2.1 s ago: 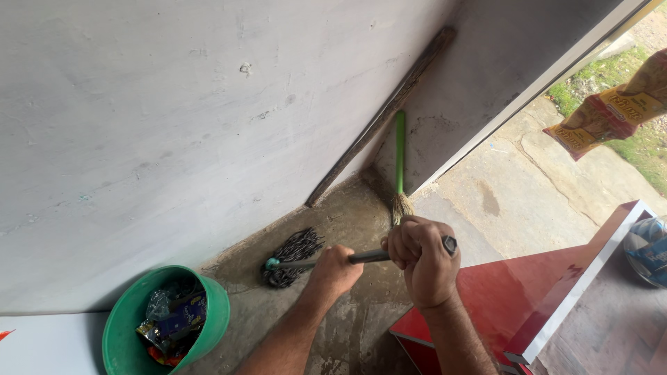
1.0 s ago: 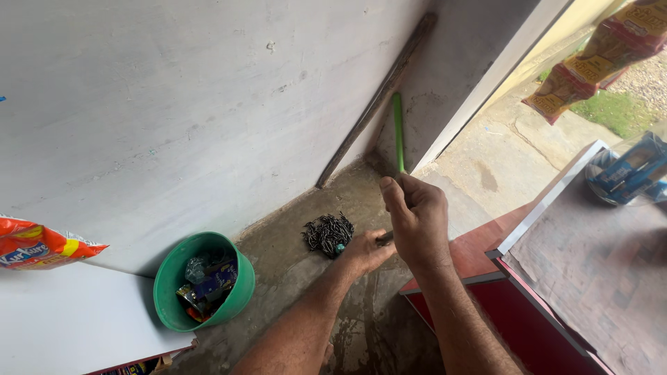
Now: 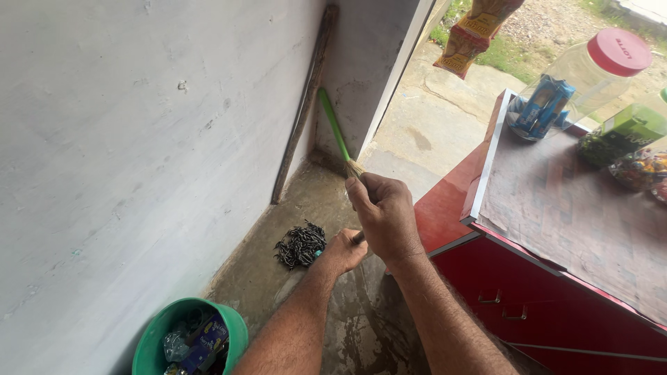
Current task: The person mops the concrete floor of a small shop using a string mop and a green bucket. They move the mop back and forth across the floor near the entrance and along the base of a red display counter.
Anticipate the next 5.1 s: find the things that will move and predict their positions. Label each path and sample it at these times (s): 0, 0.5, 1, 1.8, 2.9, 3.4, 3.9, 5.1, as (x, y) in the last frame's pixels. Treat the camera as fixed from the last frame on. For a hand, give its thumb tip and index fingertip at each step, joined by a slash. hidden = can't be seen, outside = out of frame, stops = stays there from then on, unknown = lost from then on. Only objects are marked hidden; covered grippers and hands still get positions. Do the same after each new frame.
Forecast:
string mop with grey handle: (303, 247) (308, 258) (304, 267) (349, 259) (357, 311) (411, 341) (276, 286) (262, 332)
left hand: (370, 234)/(365, 253) (371, 250)/(362, 257) (367, 263)/(355, 279) (416, 278)/(408, 282) (440, 347)/(436, 349) outside (356, 314)/(353, 320) (351, 329)/(348, 339)
right hand: (352, 181)/(363, 211) (347, 201)/(357, 234) (360, 239)/(354, 268) (428, 273)/(420, 313) outside outside (427, 334)/outside (397, 333)/outside

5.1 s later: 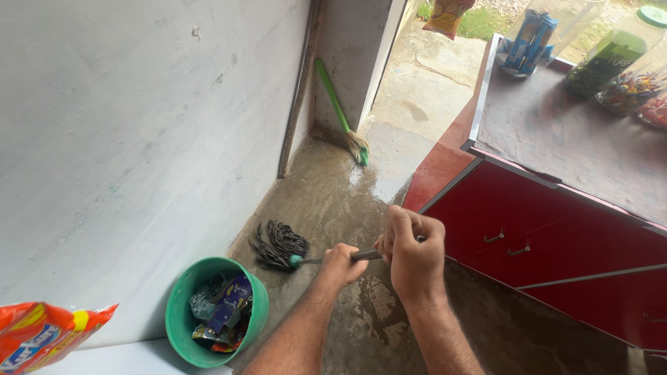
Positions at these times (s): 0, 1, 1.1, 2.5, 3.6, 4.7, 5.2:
string mop with grey handle: (283, 250) (350, 321) (345, 321) (295, 369) (287, 318) (294, 308) (275, 328)
green plastic bucket with wrappers: (217, 311) (217, 311) (217, 311) (217, 311) (206, 312) (274, 235) (289, 209)
left hand: (361, 258)/(359, 268) (419, 309)/(423, 290) (418, 308)/(420, 287) (389, 324)/(381, 341) (259, 353)/(260, 350) (266, 332)/(269, 328) (258, 330)/(261, 334)
right hand: (396, 210)/(397, 250) (403, 312)/(406, 326) (400, 308)/(404, 323) (421, 301)/(401, 349) (235, 348)/(238, 343) (280, 263)/(279, 265) (239, 261)/(226, 258)

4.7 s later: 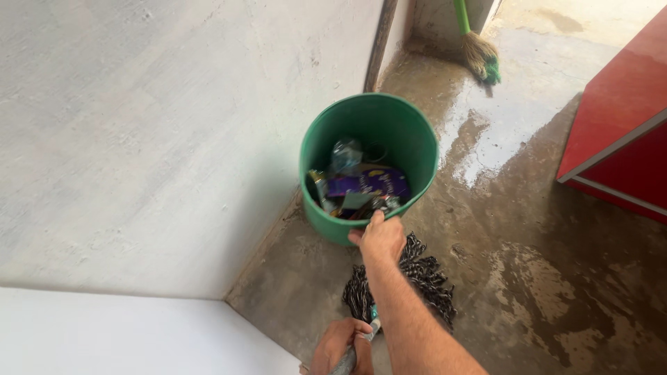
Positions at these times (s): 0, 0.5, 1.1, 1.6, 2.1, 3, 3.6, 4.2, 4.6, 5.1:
string mop with grey handle: (401, 292) (374, 323) hidden (386, 331) outside outside hidden outside hidden hidden
green plastic bucket with wrappers: (367, 169) (387, 130) stops
left hand: (357, 327)/(360, 320) (345, 322)/(349, 329) (594, 253)/(576, 270) (488, 233)/(482, 258) (431, 290)/(425, 312) (542, 357)/outside outside outside outside unknown
right hand: (377, 216)/(373, 221) (327, 155)/(294, 171) unknown

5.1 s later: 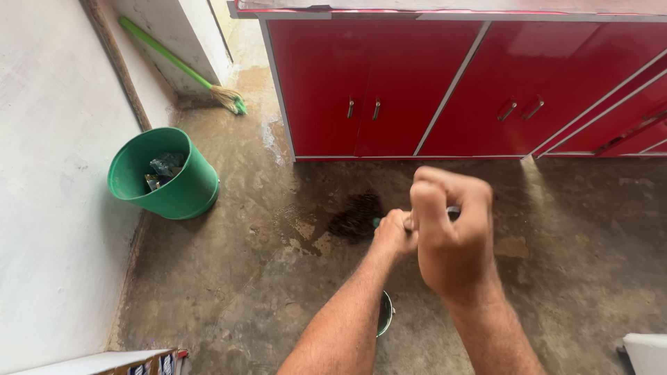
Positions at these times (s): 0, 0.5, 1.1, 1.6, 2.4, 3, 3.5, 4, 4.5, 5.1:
string mop with grey handle: (360, 219) (295, 255) (311, 296) (297, 304) (199, 363) (264, 343) outside outside outside (368, 372)
small paint can of water: (385, 312) (385, 312) (385, 312) (385, 312) (385, 312) (385, 312) (385, 312) (385, 312) (385, 312) (413, 262)
left hand: (420, 228)/(416, 232) (361, 252)/(354, 250) (398, 274)/(392, 280) (408, 313)/(407, 306) (308, 347)/(305, 344) (360, 345)/(356, 339) outside outside outside outside
right hand: (433, 184)/(438, 228) (424, 200)/(428, 243) (434, 230)/(445, 279) (488, 336)/outside outside outside outside outside outside outside

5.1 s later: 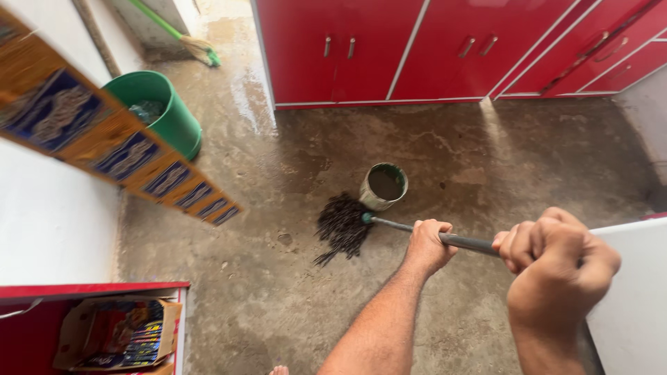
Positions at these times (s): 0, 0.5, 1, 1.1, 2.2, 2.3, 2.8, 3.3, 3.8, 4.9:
string mop with grey handle: (349, 223) (303, 249) (243, 341) (331, 342) outside outside outside outside outside outside
left hand: (454, 242)/(440, 245) (413, 283)/(415, 277) (349, 317)/(343, 325) (416, 330)/(419, 337) outside/(286, 374) (295, 359)/(286, 361) outside outside (414, 363)/(400, 338) (376, 363)/(370, 342)
right hand: (555, 224)/(543, 267) (545, 286)/(540, 312) outside outside outside outside outside outside outside outside

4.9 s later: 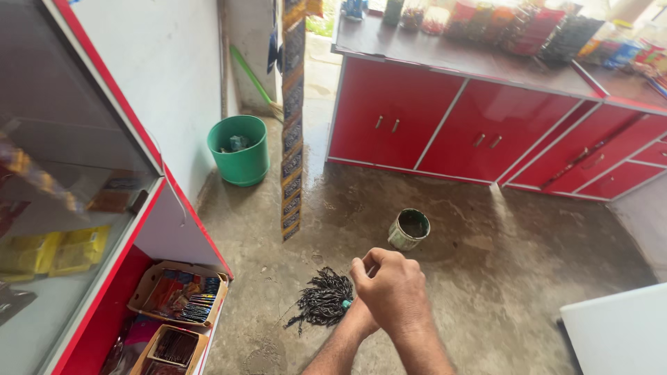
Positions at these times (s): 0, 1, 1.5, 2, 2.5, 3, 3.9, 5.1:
string mop with grey handle: (326, 300) (337, 310) (348, 321) (366, 337) outside (348, 357) (429, 358) (288, 285)
left hand: (406, 291)/(402, 283) (418, 337)/(418, 346) (414, 345)/(411, 352) (458, 369)/(448, 369) outside outside/(400, 371) outside (329, 290)/(328, 298)
right hand: (356, 262)/(365, 266) (430, 290)/(423, 312) (452, 321)/(423, 344) outside outside (489, 361)/outside outside (325, 241)/(327, 269)

